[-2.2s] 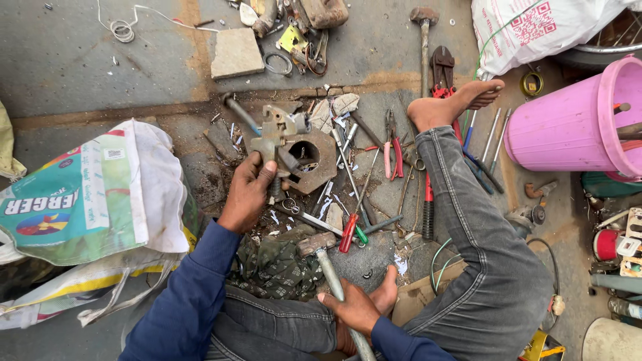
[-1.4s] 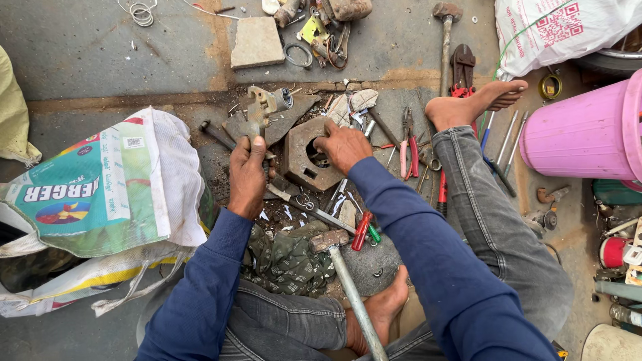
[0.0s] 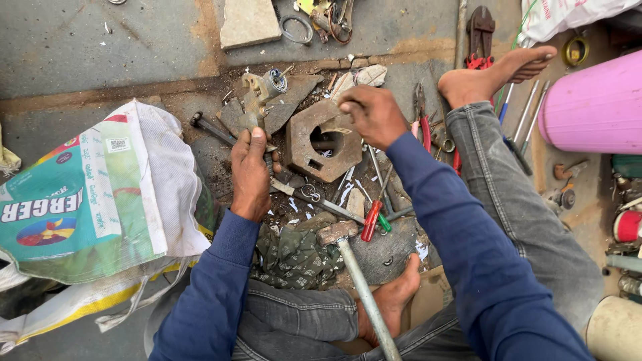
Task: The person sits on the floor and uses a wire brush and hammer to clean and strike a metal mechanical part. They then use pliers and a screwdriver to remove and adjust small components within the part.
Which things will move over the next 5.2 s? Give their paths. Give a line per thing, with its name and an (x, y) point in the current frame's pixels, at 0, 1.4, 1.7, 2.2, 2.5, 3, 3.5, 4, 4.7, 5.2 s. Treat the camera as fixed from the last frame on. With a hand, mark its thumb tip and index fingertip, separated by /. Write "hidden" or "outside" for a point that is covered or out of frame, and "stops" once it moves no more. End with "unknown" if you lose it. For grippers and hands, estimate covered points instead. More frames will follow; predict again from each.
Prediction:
metal mechanical part: (257, 100) (277, 108) (298, 119) (324, 129) (325, 131) (324, 132) (318, 141) (325, 141) (333, 146) (331, 136)
left hand: (257, 122)/(269, 137) (275, 129)/(282, 143) (294, 142)/(289, 153) (311, 153)/(300, 149) (312, 155)/(298, 151) (309, 156)/(296, 152) (306, 156)/(302, 144) (308, 157)/(308, 148) (318, 166)/(329, 171) (322, 163)/(311, 151)
right hand: (344, 99)/(339, 98) (359, 134)/(355, 124) (361, 152)/(357, 143) (347, 148)/(374, 118) (349, 142)/(374, 129) (350, 141)/(373, 135) (354, 155)/(374, 142) (349, 163)/(377, 148) (337, 161)/(365, 139) (362, 153)/(388, 133)

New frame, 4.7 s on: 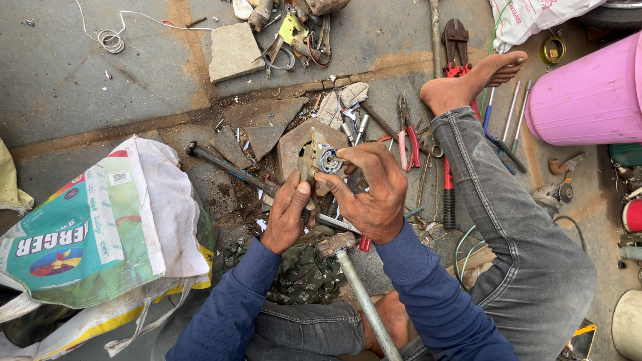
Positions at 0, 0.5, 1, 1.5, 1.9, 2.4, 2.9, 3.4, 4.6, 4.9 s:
metal mechanical part: (315, 162) (314, 153) (315, 157) (312, 155) (307, 154) (307, 156) (302, 151) (306, 157) (302, 155) (301, 158)
left hand: (304, 182)/(318, 186) (307, 179)/(297, 169) (307, 182)/(298, 165) (304, 180)/(293, 166) (300, 180)/(288, 167) (301, 181)/(287, 171) (295, 175)/(280, 164) (302, 180)/(287, 171) (295, 181)/(283, 165) (295, 187)/(283, 177)
right hand: (318, 176)/(340, 154) (342, 167)/(363, 146) (335, 164)/(355, 132) (331, 159)/(349, 128) (322, 157)/(351, 146) (323, 158)/(355, 152) (320, 160)/(339, 117) (317, 161)/(324, 123) (371, 191)/(374, 175) (396, 163)/(417, 152)

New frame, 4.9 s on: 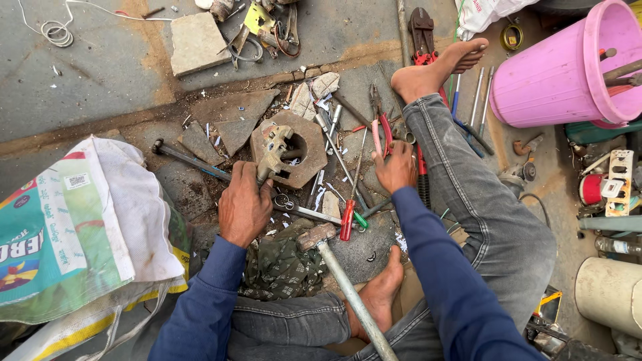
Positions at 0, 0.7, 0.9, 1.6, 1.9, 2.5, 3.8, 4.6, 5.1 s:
metal mechanical part: (274, 150) (275, 145) (279, 148) (278, 153) (285, 157) (294, 170) (287, 158) (302, 179) (301, 175)
pliers with red and pink handles: (380, 122) (400, 114) (355, 169) (313, 186) (313, 189) (313, 194) (314, 191) (319, 206) (310, 211)
left hand: (270, 180)/(257, 171) (273, 176)/(258, 170) (280, 179)/(265, 172) (280, 185)/(265, 167) (281, 191)/(266, 176) (278, 197)/(270, 177) (281, 188)/(267, 181) (292, 211)/(282, 189) (284, 198)/(281, 183)
right hand: (370, 151)/(389, 139) (400, 133)/(393, 122) (355, 186)/(345, 187) (329, 199)/(315, 195) (330, 201)/(307, 198) (322, 211)/(306, 217) (315, 206)/(310, 192) (324, 227)/(306, 229) (307, 243)/(306, 235)

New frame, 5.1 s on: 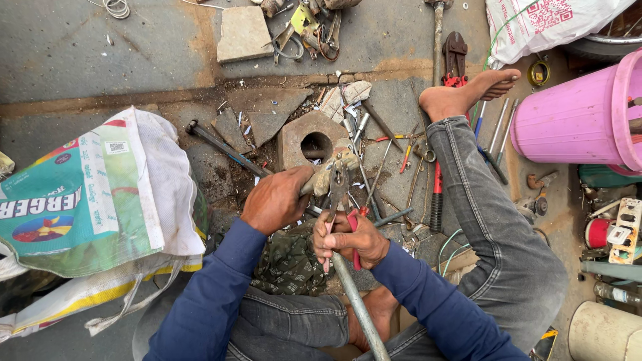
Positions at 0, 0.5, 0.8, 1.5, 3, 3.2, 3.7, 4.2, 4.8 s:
metal mechanical part: (327, 175) (334, 171) (325, 173) (326, 167) (292, 157) (295, 155) (292, 149) (286, 143) (290, 149)
pliers with red and pink handles: (339, 211) (338, 217) (336, 217) (324, 216) (350, 200) (358, 191) (345, 185) (353, 224) (356, 226)
left hand: (307, 196)/(307, 180) (315, 193)/(316, 174) (319, 204)/(319, 167) (313, 193)/(315, 166) (313, 198)/(286, 192) (317, 202)/(290, 192) (310, 203)/(286, 193) (301, 200)/(279, 191) (302, 207)/(279, 198)
right hand: (327, 242)/(326, 235) (325, 235)/(322, 240) (321, 246)/(318, 244) (309, 237)/(306, 242) (343, 226)/(334, 216) (350, 193)/(354, 190) (338, 196)/(345, 187) (353, 247)/(360, 234) (363, 248)/(373, 227)

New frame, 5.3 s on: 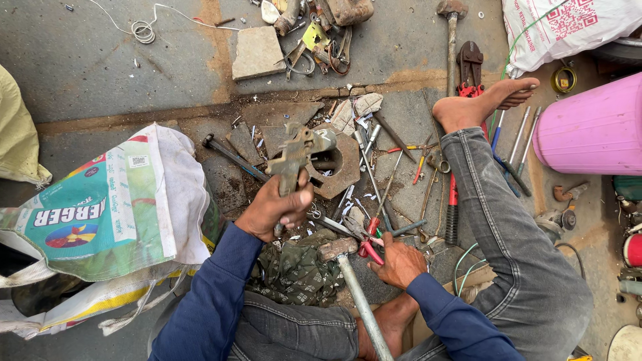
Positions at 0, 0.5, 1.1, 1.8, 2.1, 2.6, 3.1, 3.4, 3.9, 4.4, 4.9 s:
metal mechanical part: (298, 152) (325, 169) (321, 172) (317, 171) (317, 173) (328, 178) (330, 181) (327, 178) (326, 177) (330, 172) (324, 172)
left hand: (307, 199)/(301, 189) (309, 196)/(307, 178) (298, 196)/(291, 170) (288, 201)/(288, 180) (293, 199)/(291, 181) (302, 196)/(299, 185) (303, 199)/(302, 187) (305, 199)/(300, 187) (305, 199)/(298, 185) (313, 193)/(302, 174) (307, 186)/(301, 181)

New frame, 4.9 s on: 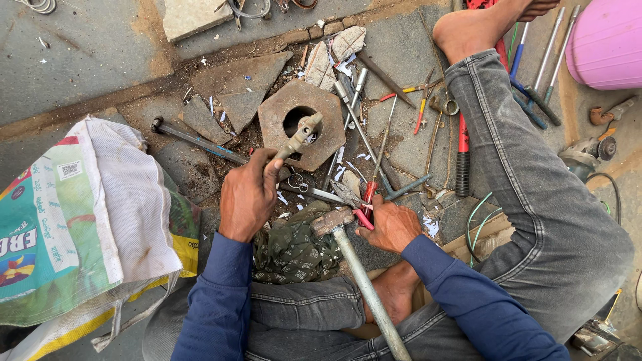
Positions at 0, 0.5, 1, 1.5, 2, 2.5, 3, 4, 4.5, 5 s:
metal mechanical part: (298, 138) (290, 128) (293, 129) (299, 127) (301, 124) (298, 126) (298, 126) (298, 127) (305, 121) (301, 126)
pliers with red and pink handles: (357, 207) (357, 206) (358, 205) (358, 204) (385, 168) (332, 138) (343, 141) (348, 116) (360, 115) (355, 125)
left hand: (280, 159)/(273, 153) (283, 157)/(271, 150) (288, 154)/(272, 147) (289, 150)/(276, 143) (290, 149)/(279, 132) (291, 149)/(282, 132) (289, 148)/(282, 133) (288, 146)/(281, 130) (293, 146)/(282, 131) (296, 147)/(285, 131)
right hand: (360, 232)/(381, 204) (360, 232)/(381, 204) (359, 230)/(381, 203) (367, 230)/(382, 203) (369, 211)/(375, 174) (327, 164)/(328, 154) (333, 170)/(343, 132) (340, 168)/(351, 131) (375, 150)/(386, 118) (378, 145)/(383, 120)

